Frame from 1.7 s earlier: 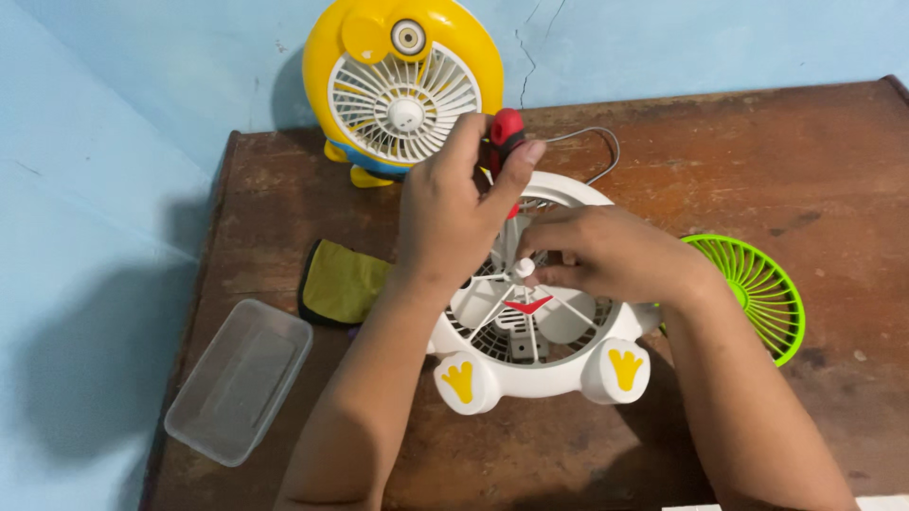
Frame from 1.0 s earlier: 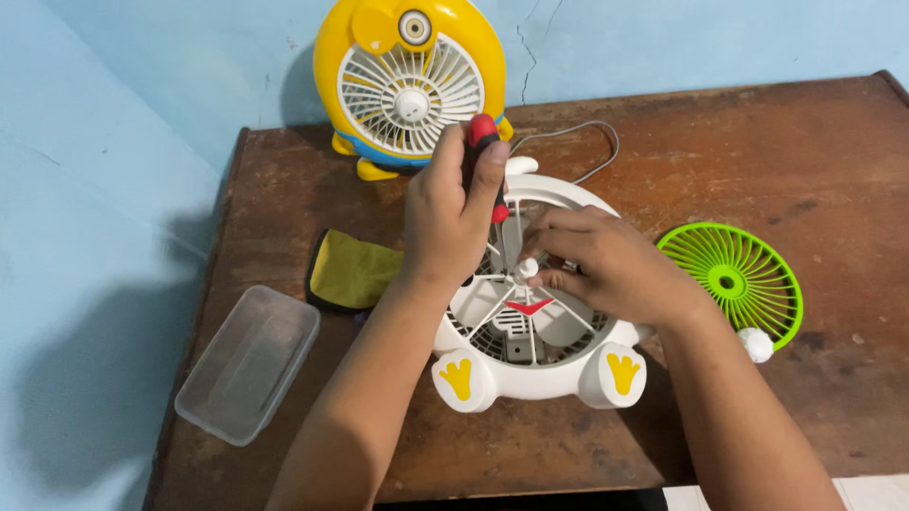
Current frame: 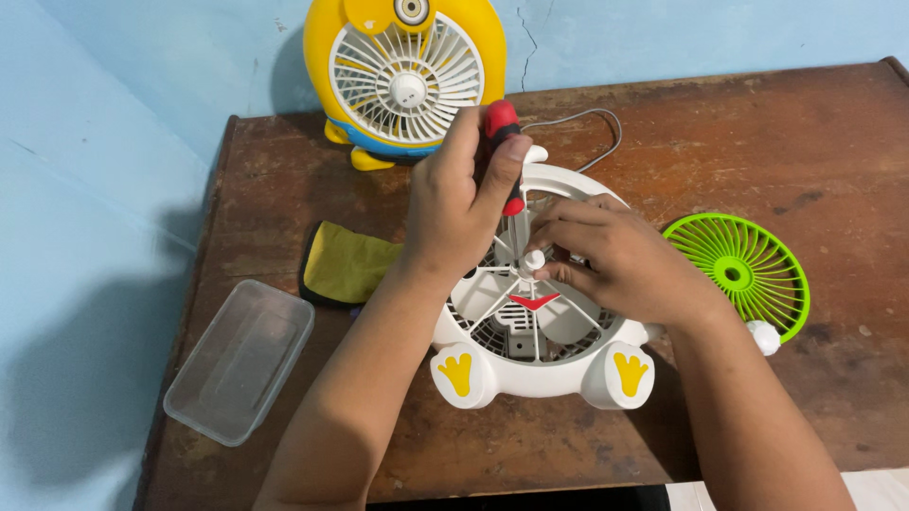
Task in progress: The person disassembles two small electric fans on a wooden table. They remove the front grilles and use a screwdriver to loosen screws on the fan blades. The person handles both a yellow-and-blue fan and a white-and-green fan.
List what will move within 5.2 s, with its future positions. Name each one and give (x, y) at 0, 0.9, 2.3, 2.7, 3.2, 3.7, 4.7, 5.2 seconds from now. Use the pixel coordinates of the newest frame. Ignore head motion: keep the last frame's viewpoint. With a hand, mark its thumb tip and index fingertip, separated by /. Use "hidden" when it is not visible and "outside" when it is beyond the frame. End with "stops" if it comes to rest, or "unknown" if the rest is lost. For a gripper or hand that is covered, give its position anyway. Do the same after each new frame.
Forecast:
red and black screwdriver: (510, 185) (502, 185) (510, 193) (522, 191) (550, 201) (521, 178) (471, 136) (509, 172)
left hand: (527, 143)/(508, 132) (522, 178)/(521, 113) (525, 210)/(534, 134) (527, 202)/(553, 140) (540, 189)/(576, 154) (517, 162)/(559, 148) (473, 114)/(502, 101) (524, 159)/(520, 121)
right hand: (542, 281)/(537, 253) (545, 282)/(539, 255) (551, 284)/(539, 249) (551, 282)/(538, 239) (550, 277)/(548, 248) (547, 283)/(541, 247) (540, 263)/(543, 225) (576, 255)/(555, 224)

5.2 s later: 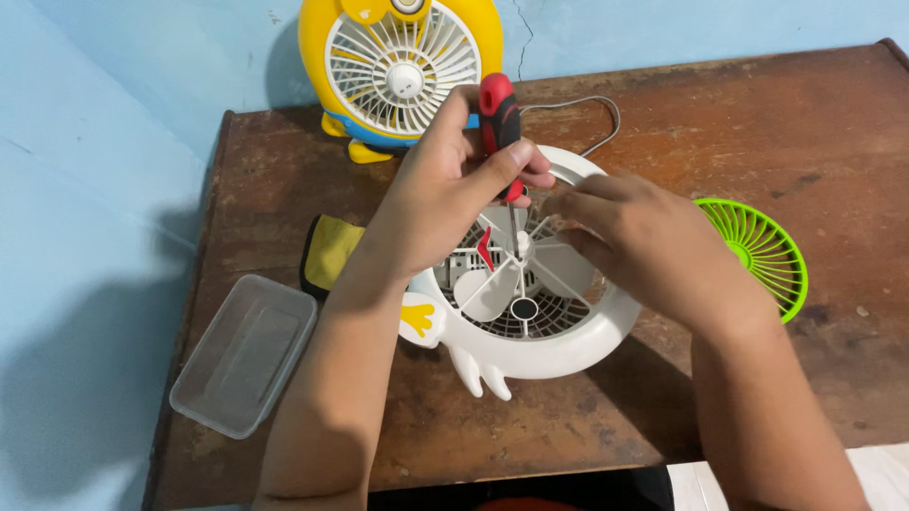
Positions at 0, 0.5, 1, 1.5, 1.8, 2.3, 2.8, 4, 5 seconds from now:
red and black screwdriver: (506, 160) (490, 157) (529, 160) (530, 163) (529, 166) (527, 172) (522, 184) (533, 190) (512, 181)
left hand: (520, 147)/(515, 109) (509, 128)/(522, 90) (561, 160)/(544, 113) (569, 173)/(541, 121) (544, 156)/(547, 126) (557, 183)/(554, 104) (537, 162)/(552, 141) (551, 186)/(548, 156) (520, 146)/(536, 133)
right hand: (574, 243)/(552, 213) (532, 261)/(507, 247) (539, 234)/(528, 214) (537, 237)/(527, 216) (535, 238)/(522, 218) (535, 233)/(530, 220) (535, 233)/(519, 216) (542, 226)/(517, 170) (532, 233)/(512, 218)

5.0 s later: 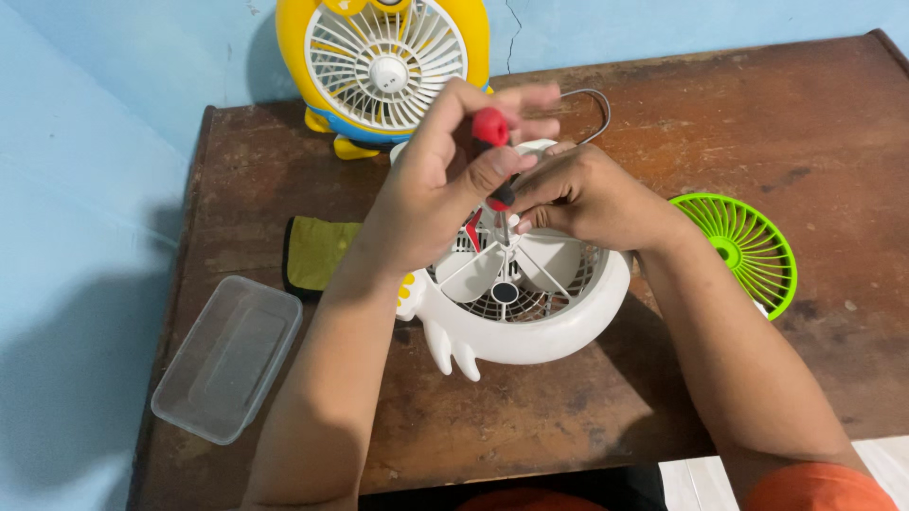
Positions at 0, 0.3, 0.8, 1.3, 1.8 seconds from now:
left hand: (505, 137)/(523, 123) (475, 126)/(520, 122) (536, 174)/(542, 139) (520, 173)/(513, 139) (511, 153)/(547, 124)

